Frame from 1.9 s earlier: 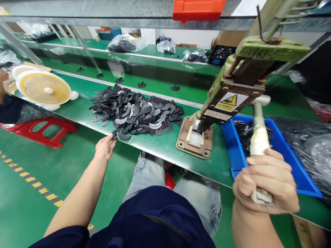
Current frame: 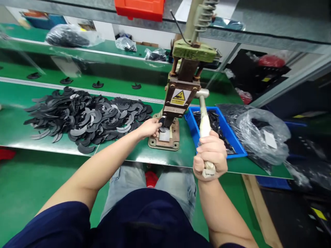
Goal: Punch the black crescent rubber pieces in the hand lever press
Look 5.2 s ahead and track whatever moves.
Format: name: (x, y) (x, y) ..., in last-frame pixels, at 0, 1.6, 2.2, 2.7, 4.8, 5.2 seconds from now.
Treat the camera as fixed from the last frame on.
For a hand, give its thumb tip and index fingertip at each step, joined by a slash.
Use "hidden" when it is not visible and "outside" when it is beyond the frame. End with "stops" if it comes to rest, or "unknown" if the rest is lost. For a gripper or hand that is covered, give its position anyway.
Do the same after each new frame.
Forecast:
black crescent rubber piece: hidden hidden (129, 136) (158, 124) stops

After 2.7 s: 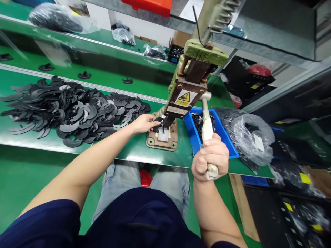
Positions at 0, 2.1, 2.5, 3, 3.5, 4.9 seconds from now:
tape-wrapped press lever: (207, 127) hidden (207, 127) (281, 89) (285, 97) (285, 97)
black crescent rubber piece: (164, 127) (164, 127) (164, 127) (164, 127) (164, 151) (159, 150)
black crescent rubber piece: (158, 123) (158, 125) (157, 125) (156, 126) (152, 152) (155, 155)
black metal hair clip: hidden hidden hidden (165, 128) (166, 152) (162, 153)
left hand: (161, 123)/(157, 125) (162, 124)/(154, 126) (164, 125)/(157, 126) (162, 125)/(155, 128) (159, 151)/(149, 154) (157, 152)/(146, 158)

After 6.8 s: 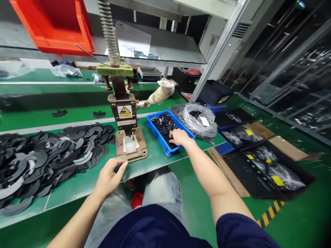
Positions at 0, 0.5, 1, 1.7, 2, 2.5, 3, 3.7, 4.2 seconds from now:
tape-wrapped press lever: (158, 96) (158, 96) (158, 96) (158, 96) (158, 96) (158, 96) (153, 95) (146, 126) (145, 125)
black metal hair clip: hidden hidden (172, 129) (136, 166) (134, 169) (134, 169) (128, 138) hidden hidden
left hand: (126, 164)/(126, 164) (131, 170)/(131, 169) (129, 171)/(130, 171) (135, 171)/(136, 165) (132, 173)/(134, 170) (129, 172)/(130, 168) (122, 141)/(126, 140) (113, 150)/(116, 145) (17, 202)/outside
right hand: (169, 139)/(170, 135) (167, 136)/(168, 131) (170, 131)/(170, 127) (141, 168)/(138, 164) (140, 170)/(137, 167) (140, 169)/(137, 164) (159, 99)/(151, 75) (148, 150)/(152, 153) (148, 150)/(155, 151)

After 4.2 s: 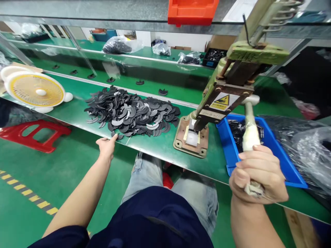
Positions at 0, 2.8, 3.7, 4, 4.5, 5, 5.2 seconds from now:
tape-wrapped press lever: (251, 136) (253, 136) (253, 139) (254, 138) (259, 136) outside outside
black crescent rubber piece: (117, 135) (194, 132) (194, 132) (194, 132) (194, 132) (194, 132) (193, 145)
black crescent rubber piece: hidden (105, 132) (183, 129) (187, 130) (187, 130) (185, 133) (185, 141)
left hand: (118, 134)/(108, 139) (110, 135)/(102, 137) (189, 129)/(182, 131) (192, 131)/(187, 130) (192, 131)/(187, 131) (192, 132)/(184, 134) (193, 141)/(181, 143)
right hand: (236, 169)/(240, 174) (236, 168)/(242, 175) (243, 171)/(243, 175) (244, 172)/(243, 177) (255, 174)/(250, 175) (263, 138)/(273, 129) (191, 148)/(193, 143)

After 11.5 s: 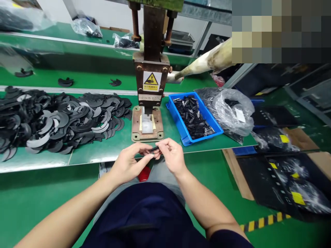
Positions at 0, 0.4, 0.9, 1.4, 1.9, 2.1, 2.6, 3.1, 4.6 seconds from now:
tape-wrapped press lever: (225, 55) (225, 55) (219, 57) (188, 108) (188, 106) (188, 106) (187, 106) (189, 105) (183, 110)
black metal hair clip: (154, 149) (151, 152) (146, 116) hidden hidden hidden hidden hidden hidden
black crescent rubber piece: hidden hidden hidden hidden hidden hidden (8, 164) (15, 161) (141, 114)
left hand: (151, 155)/(152, 148) (147, 157)/(149, 154) (140, 119)/(143, 119) (137, 126)/(141, 122) (61, 149)/(55, 142) (60, 148)/(61, 140) (62, 145)/(62, 137) (24, 157)/(19, 168) (146, 116)/(140, 119)
right hand: (158, 143)/(157, 145) (155, 148)/(152, 150) (232, 56)/(241, 16) (175, 133)/(179, 138) (175, 130)/(181, 135) (173, 130)/(180, 135) (174, 130)/(180, 135) (174, 130)/(181, 134) (176, 134)/(178, 137)

